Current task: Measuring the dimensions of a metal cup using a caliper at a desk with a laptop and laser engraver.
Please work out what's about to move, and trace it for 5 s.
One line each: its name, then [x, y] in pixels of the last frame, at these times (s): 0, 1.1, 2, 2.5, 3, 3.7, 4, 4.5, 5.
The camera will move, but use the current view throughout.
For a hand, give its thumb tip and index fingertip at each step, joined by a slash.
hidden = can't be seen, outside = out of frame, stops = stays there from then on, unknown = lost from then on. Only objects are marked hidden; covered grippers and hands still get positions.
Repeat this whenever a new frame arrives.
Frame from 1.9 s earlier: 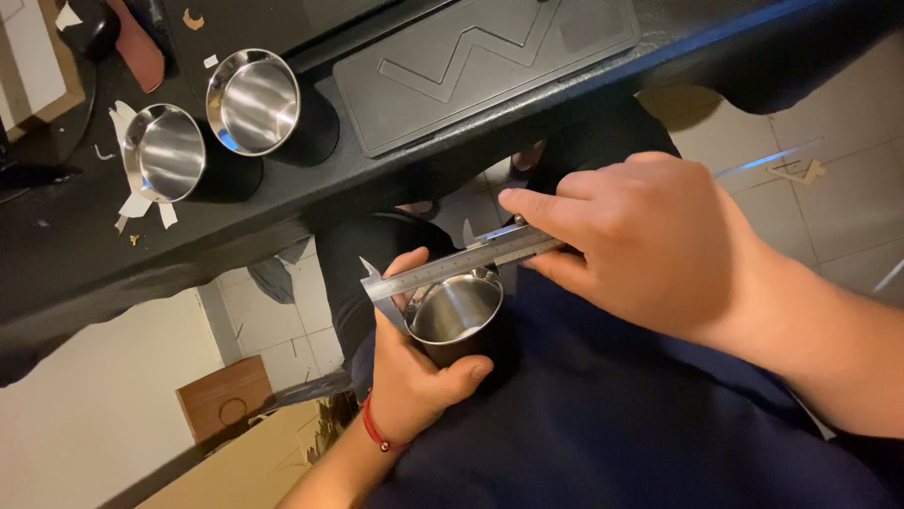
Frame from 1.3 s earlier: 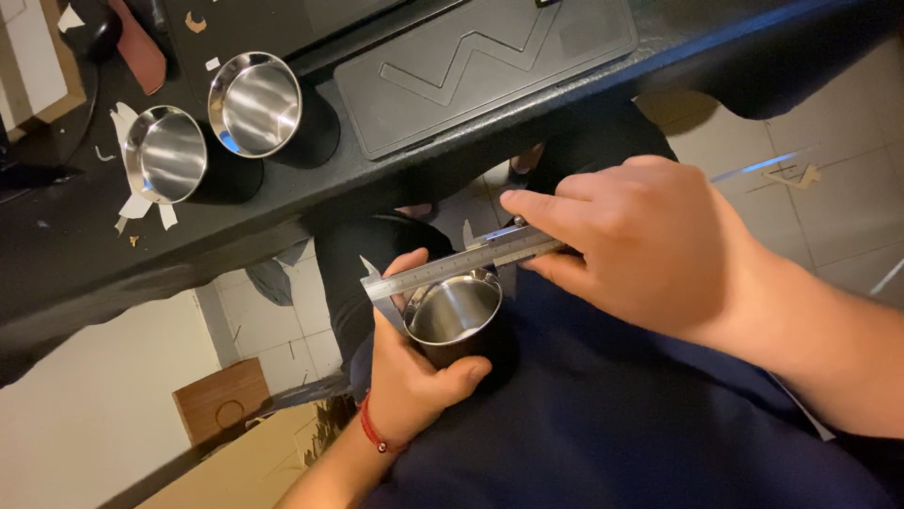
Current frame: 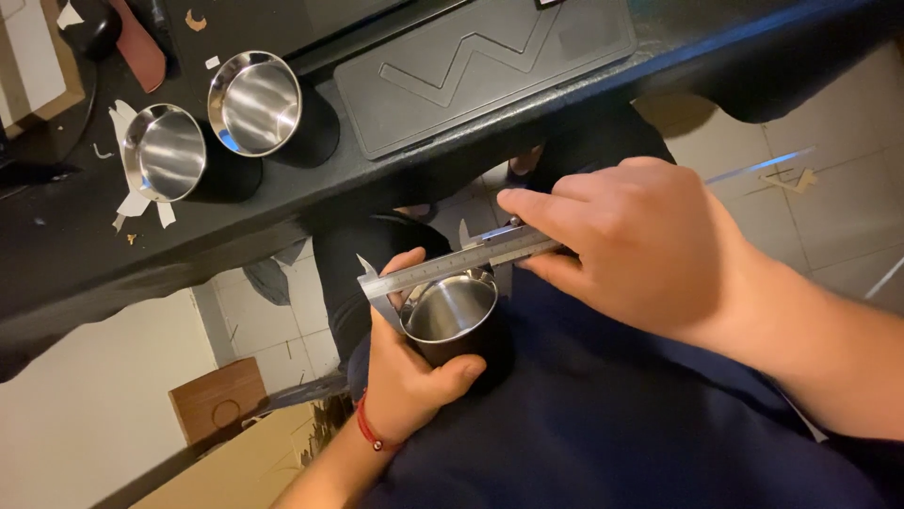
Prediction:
black steel cup: [455, 317] [453, 346] [417, 131] [428, 31] [420, 26] stops
steel vernier caliper: [521, 242] [517, 277] [721, 129] [676, 201] [652, 165] [664, 5] [517, 228] [630, 191] outside
left hand: [479, 362]/[423, 253] [490, 400]/[420, 276] [476, 179]/[373, 69] [481, 74]/outside [572, 244]/[569, 169] [407, 266]/[440, 187] [354, 279]/[396, 206] [607, 338]/[530, 162] [613, 225]/[622, 167]
right hand: [534, 252]/[515, 204] [580, 275]/[520, 218] [719, 180]/[717, 95] [659, 248]/[640, 183] [561, 230]/[538, 233] [643, 138]/[611, 104] [592, 276]/[549, 213] [597, 226]/[563, 180] [762, 5]/outside

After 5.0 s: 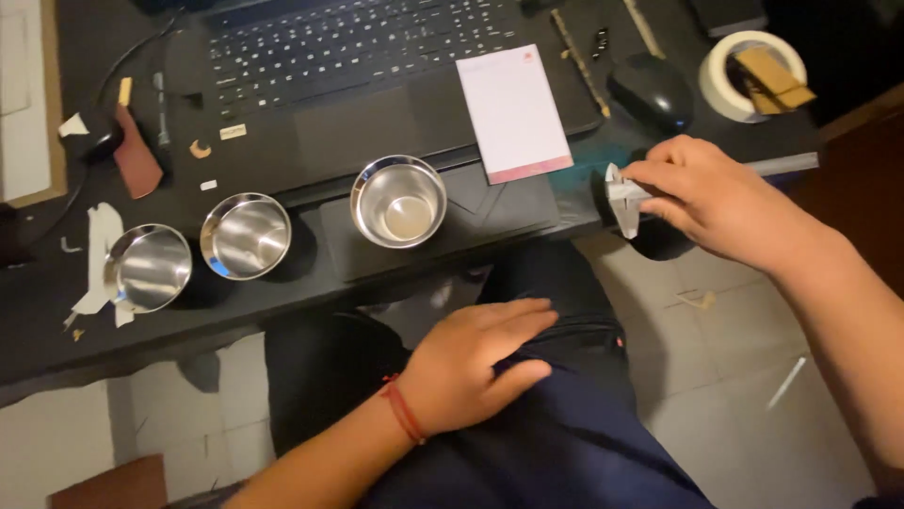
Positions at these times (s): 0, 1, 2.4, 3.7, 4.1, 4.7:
black steel cup: [400, 204] [405, 199] [492, 299] [442, 382] [440, 405] [439, 412]
steel vernier caliper: [699, 180] [690, 165] [713, 179] [685, 147] [706, 175] [660, 296]
left hand: [545, 367]/[553, 317] [438, 243]/[339, 146] [476, 369]/[418, 256] [436, 412]/[448, 315] [439, 429]/[441, 339] [442, 437]/[435, 336]
right hand: [648, 207]/[624, 175] [625, 187]/[598, 168] [544, 339]/[515, 222] [674, 165]/[671, 143] [710, 188]/[712, 172] [643, 334]/[613, 258]

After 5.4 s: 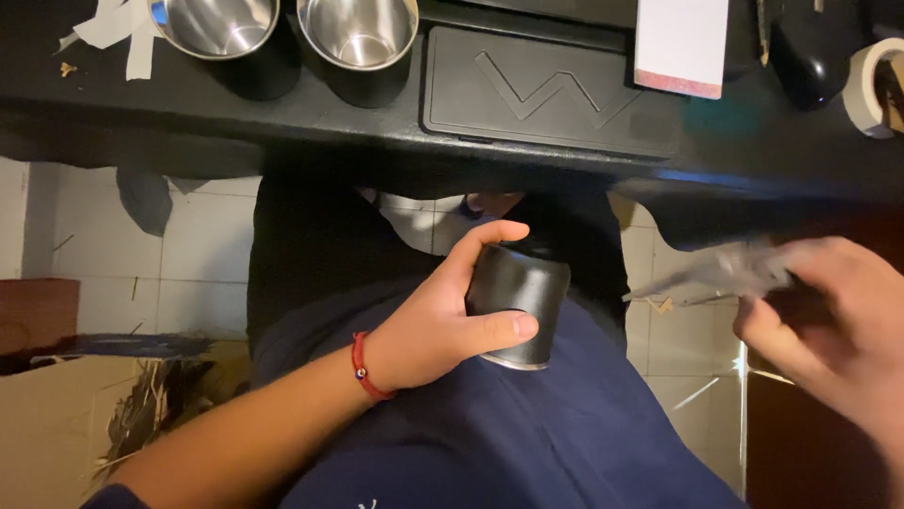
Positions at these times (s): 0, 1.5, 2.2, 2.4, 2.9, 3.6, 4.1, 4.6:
black steel cup: [518, 305] [496, 282] [588, 179] [762, 20] hidden hidden outside [531, 310]
steel vernier caliper: [770, 271] [781, 247] [761, 226] [879, 142] outside outside outside [775, 270]
left hand: [526, 326]/[526, 239] [461, 335]/[485, 214] [549, 288]/[615, 214] [818, 260]/outside unknown
right hand: [748, 307]/[755, 254] [744, 263]/[782, 196] [624, 266]/[678, 173] [750, 163]/[825, 42] unknown

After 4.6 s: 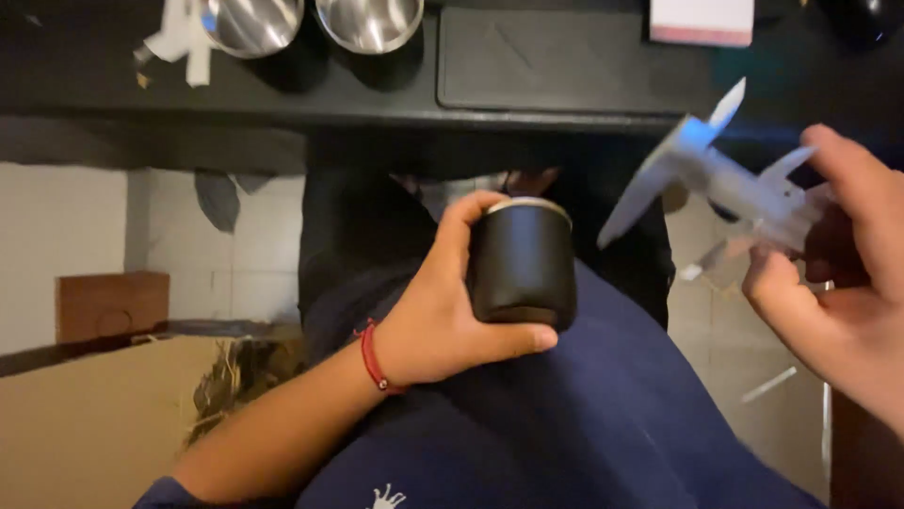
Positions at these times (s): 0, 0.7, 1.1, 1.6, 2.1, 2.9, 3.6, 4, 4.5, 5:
black steel cup: [523, 264] [520, 306] [520, 307] [513, 301] [515, 304] [511, 307] [512, 304] [498, 306] [502, 310] [496, 316]
steel vernier caliper: [798, 223] [667, 263] [652, 274] [630, 290] [630, 285] [633, 273] [633, 263] [627, 261] [620, 267] [629, 289]
left hand: [549, 338]/[505, 199] [532, 374]/[525, 240] [525, 374]/[531, 249] [454, 305]/[524, 241] [452, 261]/[520, 243] [445, 267]/[509, 241] [449, 274]/[495, 237] [439, 273]/[501, 241] [441, 283]/[493, 239] [443, 299]/[498, 244]
right hand: [768, 249]/[807, 135] [685, 266]/[636, 196] [666, 287]/[620, 218] [653, 304]/[600, 242] [647, 302]/[601, 239] [644, 287]/[601, 231] [642, 292]/[611, 231] [634, 289]/[605, 227] [632, 298]/[598, 236] [641, 307]/[599, 251]

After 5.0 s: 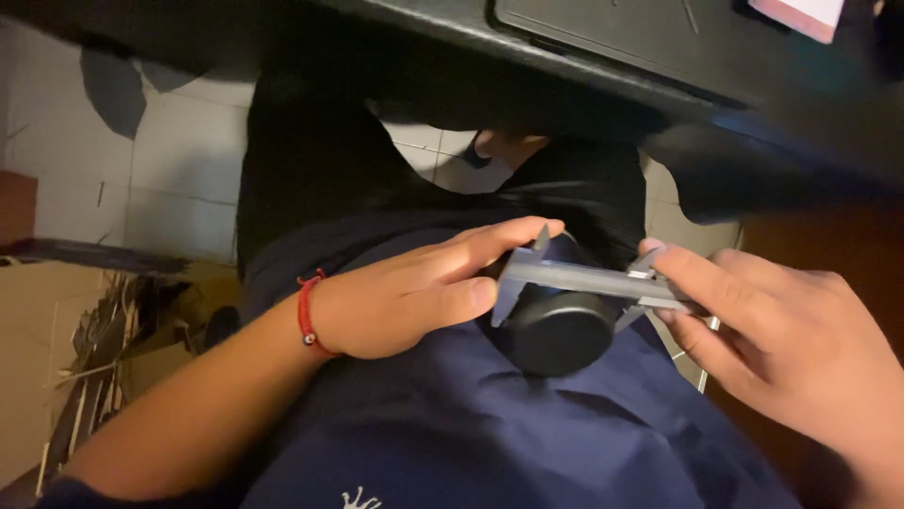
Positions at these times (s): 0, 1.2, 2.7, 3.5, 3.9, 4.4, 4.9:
black steel cup: [554, 314] [582, 304] [582, 319] [660, 163] outside outside outside
steel vernier caliper: [675, 294] [657, 301] [645, 301] [869, 207] [852, 97] [810, 48] [802, 120]
left hand: [498, 287]/[554, 224] [533, 282]/[564, 226] [535, 333]/[552, 237] [633, 204]/[673, 83] outside [708, 78]/outside [732, 64]/outside
right hand: [678, 313]/[656, 249] [686, 316]/[643, 253] [668, 334]/[625, 254] [832, 259]/[884, 166] [812, 135]/[832, 49] [789, 90]/[783, 7] [781, 135]/[794, 45]

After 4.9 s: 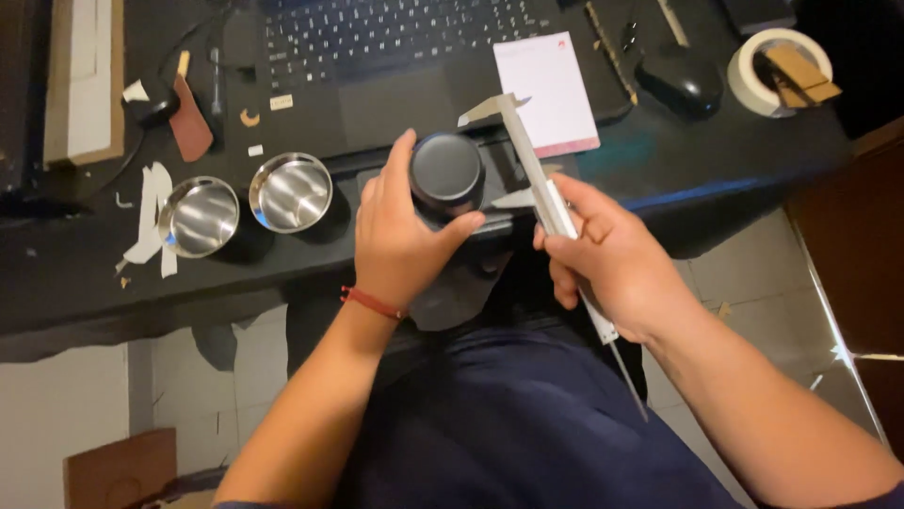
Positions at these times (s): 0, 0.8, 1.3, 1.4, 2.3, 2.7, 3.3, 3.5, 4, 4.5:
black steel cup: [446, 175] [451, 178] [453, 174] [454, 174] [452, 174] [451, 174] [450, 174] [450, 175] [450, 174] [447, 223]
steel vernier caliper: [559, 223] [531, 224] [527, 224] [530, 223] [533, 224] [530, 222] [529, 224] [528, 222] [529, 222] [550, 243]
left hand: [486, 218]/[409, 136] [476, 220]/[421, 151] [477, 215]/[419, 153] [475, 216]/[419, 153] [487, 219]/[431, 134] [485, 220]/[429, 133] [485, 224]/[430, 134] [484, 220]/[435, 133] [484, 219]/[435, 130] [474, 251]/[393, 158]
right hand: [544, 242]/[531, 183] [519, 245]/[506, 188] [513, 250]/[504, 183] [516, 249]/[508, 180] [526, 242]/[515, 180] [522, 241]/[510, 181] [521, 244]/[507, 183] [520, 243]/[506, 184] [521, 241]/[510, 182] [559, 274]/[541, 213]

